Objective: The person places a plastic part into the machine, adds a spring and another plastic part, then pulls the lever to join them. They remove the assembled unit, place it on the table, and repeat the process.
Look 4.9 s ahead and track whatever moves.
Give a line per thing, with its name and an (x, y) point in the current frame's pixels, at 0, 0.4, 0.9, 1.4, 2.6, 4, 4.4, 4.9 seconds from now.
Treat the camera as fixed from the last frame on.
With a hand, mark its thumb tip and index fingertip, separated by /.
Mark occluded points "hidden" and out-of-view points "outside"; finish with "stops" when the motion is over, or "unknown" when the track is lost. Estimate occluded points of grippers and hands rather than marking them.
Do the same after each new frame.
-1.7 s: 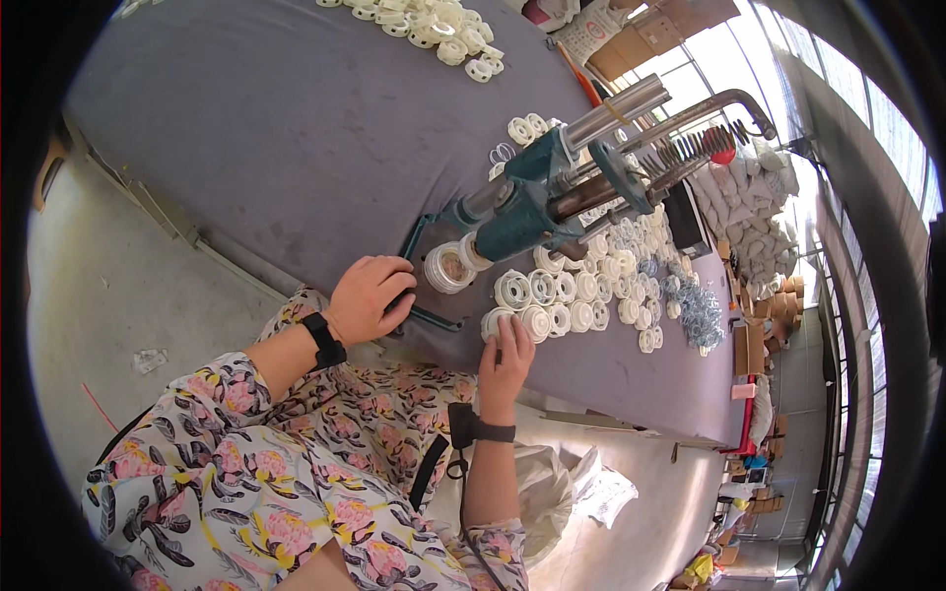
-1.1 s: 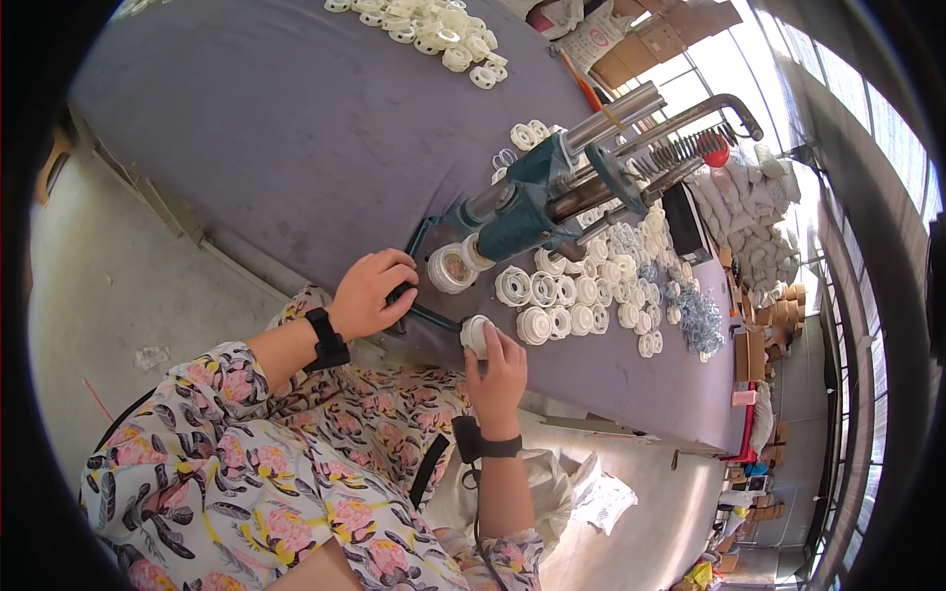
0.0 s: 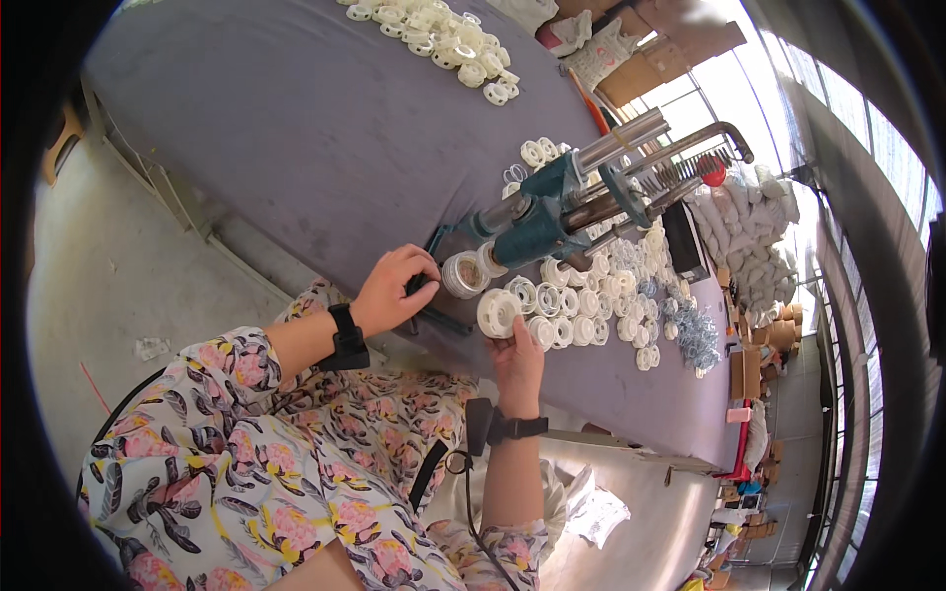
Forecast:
metal press lever with red knob: (668, 198) (668, 198) (668, 198) (668, 198) (668, 198) (544, 344) (529, 341) (660, 270)
round white plastic assembly: (498, 312) (480, 274) (474, 274) (465, 279) (467, 289) (471, 283) (470, 291) (461, 220)
left hand: (432, 287)/(431, 280) (483, 300)/(489, 238) (478, 302)/(488, 255) (456, 315)/(481, 257) (460, 324)/(484, 274) (459, 319)/(487, 272) (463, 327)/(484, 274) (472, 249)/(465, 206)
right hand: (523, 317)/(510, 311) (510, 278)/(497, 275) (479, 290)/(492, 273) (466, 302)/(490, 288) (515, 333)/(523, 316) (493, 380)/(486, 376) (479, 354)/(475, 348) (753, 287)/(738, 242)

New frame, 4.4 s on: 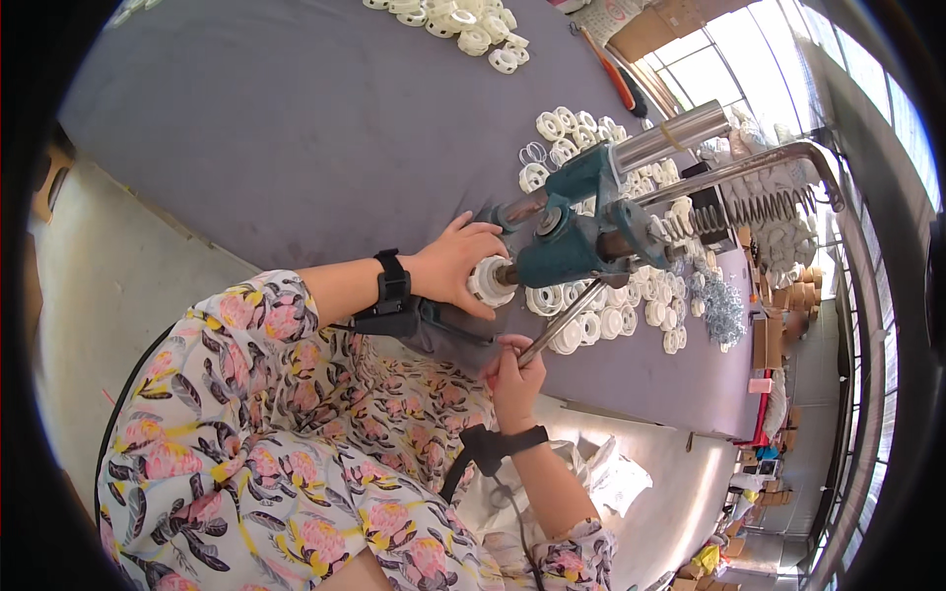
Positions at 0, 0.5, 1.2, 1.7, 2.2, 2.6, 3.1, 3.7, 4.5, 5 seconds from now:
metal press lever with red knob: (556, 325) (690, 259) (675, 179) stops
round white plastic assembly: (491, 281) (474, 207) (318, 115) stops
left hand: (486, 318)/(504, 261) (489, 238)/(478, 192) (342, 205)/(329, 158) (265, 359)/(258, 373) (226, 422)/(218, 428) (212, 416)/(205, 413) (252, 346)/(249, 344) (381, 374)/(383, 371) (427, 360)/(427, 357) (402, 390)/(395, 385)
right hand: (506, 344)/(501, 338) (786, 279)/(769, 228) (390, 387)/(394, 378) (375, 347)/(374, 344) (370, 394)/(368, 392) (397, 485)/(395, 483) (434, 477)/(428, 475) (412, 490)/(404, 486) (462, 457)/(462, 452) (563, 356)/(578, 345)

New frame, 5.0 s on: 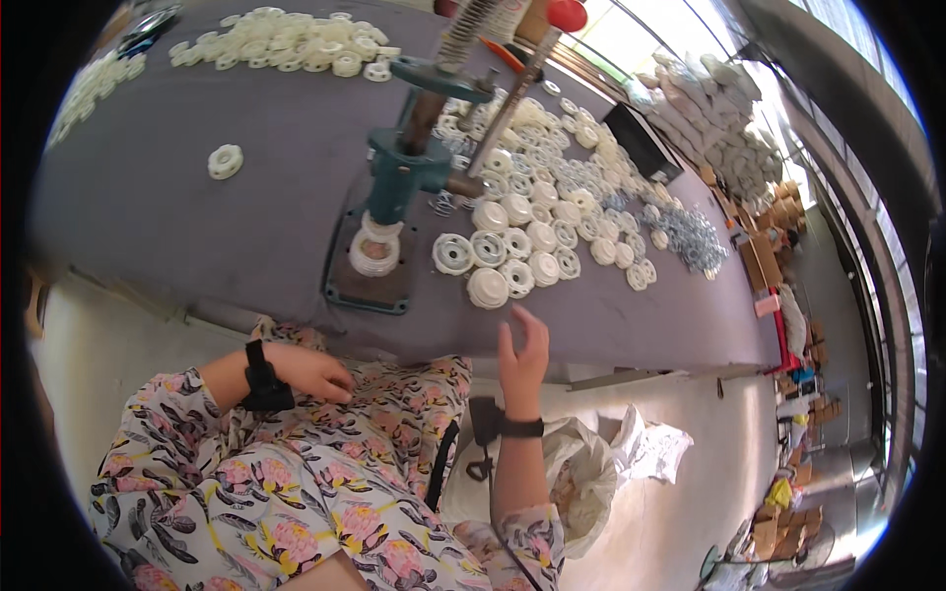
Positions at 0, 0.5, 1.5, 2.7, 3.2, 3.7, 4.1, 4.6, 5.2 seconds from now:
domed white plastic part: (488, 288) (488, 288) (472, 302) (485, 303) stops
left hand: (344, 400)/(341, 398) (317, 267)/(316, 240) (316, 280)/(314, 242) (312, 282)/(312, 242) (311, 281)/(309, 243) (309, 279)/(308, 245) (311, 279)/(310, 244) (315, 278)/(314, 244) (392, 278)/(406, 223)
right hand: (502, 326)/(517, 311) (461, 290)/(470, 260) (459, 300)/(461, 273) (478, 316)/(495, 284) (496, 281)/(509, 260) (499, 235)/(507, 214) (491, 235)/(496, 207) (515, 218)/(516, 201) (452, 239)/(441, 244)

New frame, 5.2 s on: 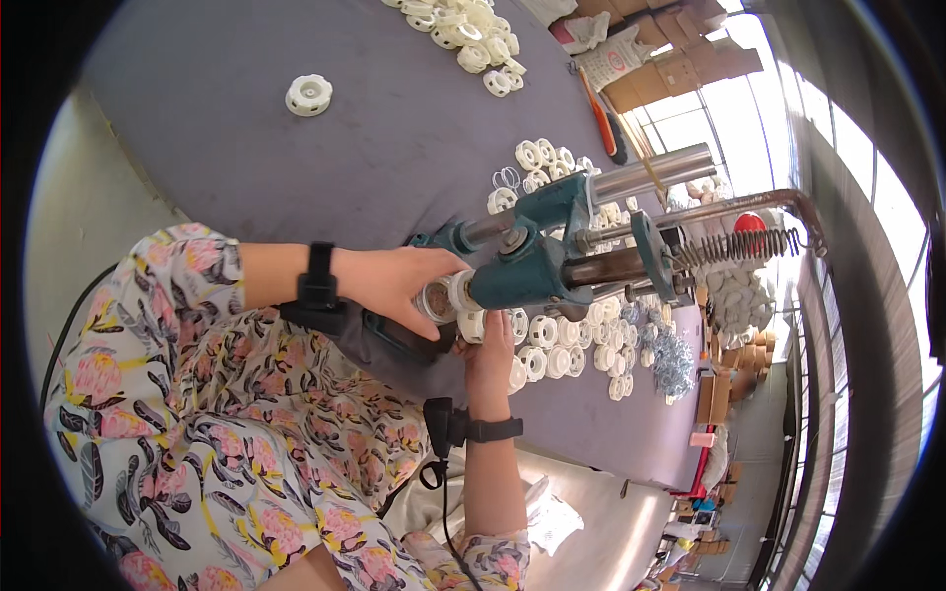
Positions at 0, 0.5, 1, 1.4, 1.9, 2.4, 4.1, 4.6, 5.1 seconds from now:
metal press lever with red knob: (702, 263) (702, 263) (702, 263) (702, 263) (691, 309) (533, 391) (522, 394) (526, 391) (505, 386)
round white plastic assembly: (473, 324) (453, 305) (440, 306) (431, 305) (446, 306) (439, 294) (451, 306) (454, 301) (446, 307)
left hand: (437, 328)/(470, 278) (449, 342)/(478, 290) (421, 345)/(458, 304) (413, 346)/(459, 296) (424, 343)/(469, 298) (421, 334)/(463, 289) (440, 345)/(467, 291) (446, 344)/(464, 287) (447, 350)/(459, 294)
right hand: (497, 304)/(481, 300) (482, 307)/(476, 291) (428, 334)/(460, 312) (547, 364)/(578, 348) (815, 331)/(811, 289) (503, 447)/(539, 404) (466, 430)/(454, 424) (466, 426)/(455, 419) (453, 399)/(446, 393)

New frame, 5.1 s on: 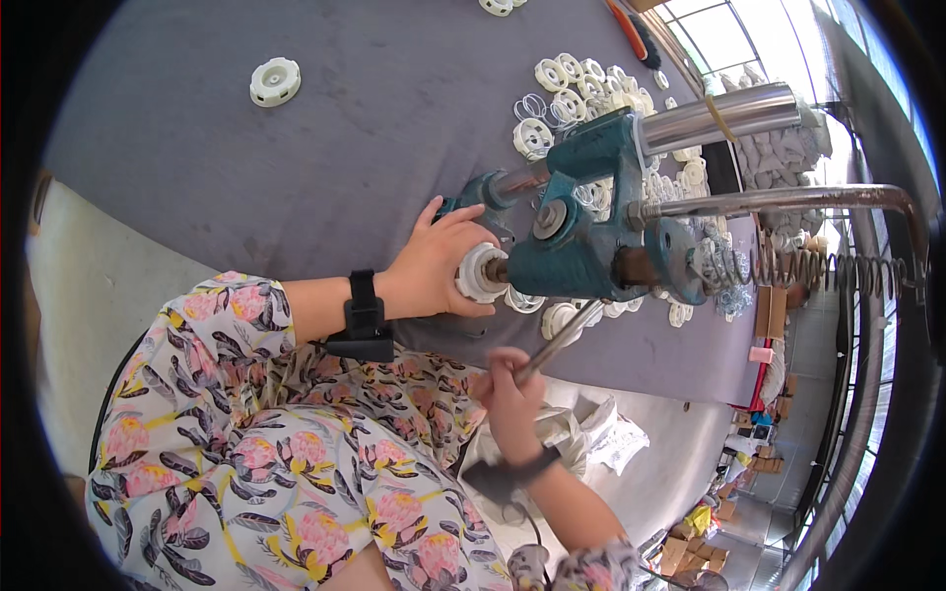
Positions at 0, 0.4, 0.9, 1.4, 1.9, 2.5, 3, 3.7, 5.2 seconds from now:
metal press lever with red knob: (553, 346) (559, 354) (725, 175) (735, 172) stops
round white plastic assembly: (479, 273) (481, 272) (489, 243) (488, 247) (371, 133) (337, 120) stops
round white plastic assembly: hidden hidden hidden hidden hidden (599, 227) (587, 225) (507, 248) (498, 264)
left hand: (490, 312)/(496, 251) (486, 318)/(497, 249) (489, 273)/(501, 207) (493, 275)/(507, 201) (373, 163)/(384, 96) (358, 197)/(375, 145) (375, 197)/(389, 154) (521, 284)/(541, 226) (481, 299)/(511, 241)
right hand: (501, 361)/(494, 356) (528, 383)/(553, 360) (790, 210)/(759, 164) (583, 348)/(586, 334) (612, 291)/(625, 277) (592, 238)/(610, 224) (582, 210)/(600, 215) (527, 231)/(521, 222) (485, 283)/(522, 250)

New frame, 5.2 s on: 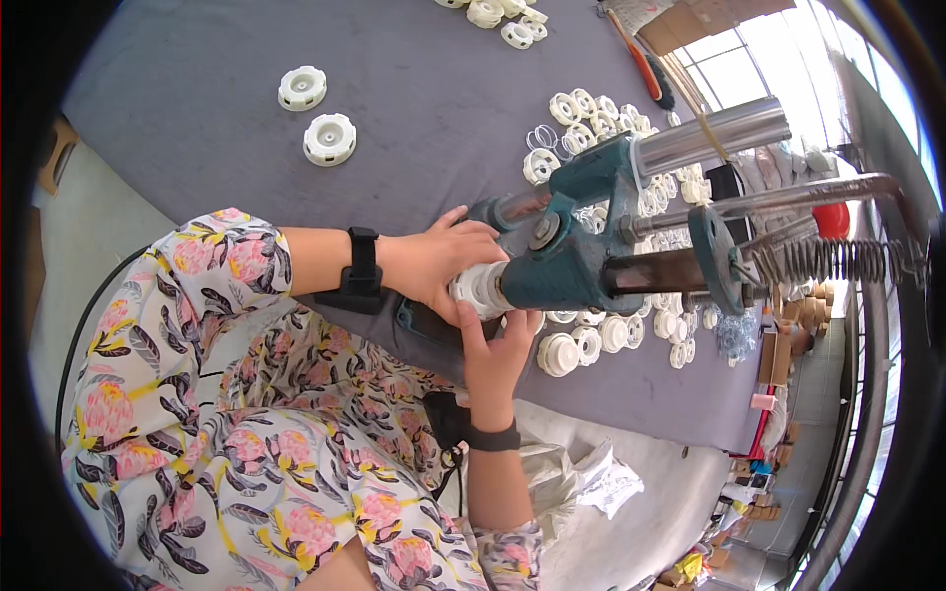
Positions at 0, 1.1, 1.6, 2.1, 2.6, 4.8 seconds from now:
metal press lever with red knob: (769, 248) (676, 348) (566, 348) (550, 345) (732, 215) (728, 175)
round white plastic assembly: (477, 290) (477, 278) (478, 269) (480, 278) (422, 174) (379, 162)
left hand: (459, 321)/(494, 267) (464, 317)/(488, 254) (469, 310)/(491, 242) (473, 319)/(492, 253) (427, 218)/(421, 153) (430, 288)/(448, 207)
right hand: (463, 307)/(503, 278) (781, 427)/(735, 435) (515, 391)/(512, 375) (504, 374)/(517, 355) (792, 243)/(768, 191) (523, 269)/(487, 278)

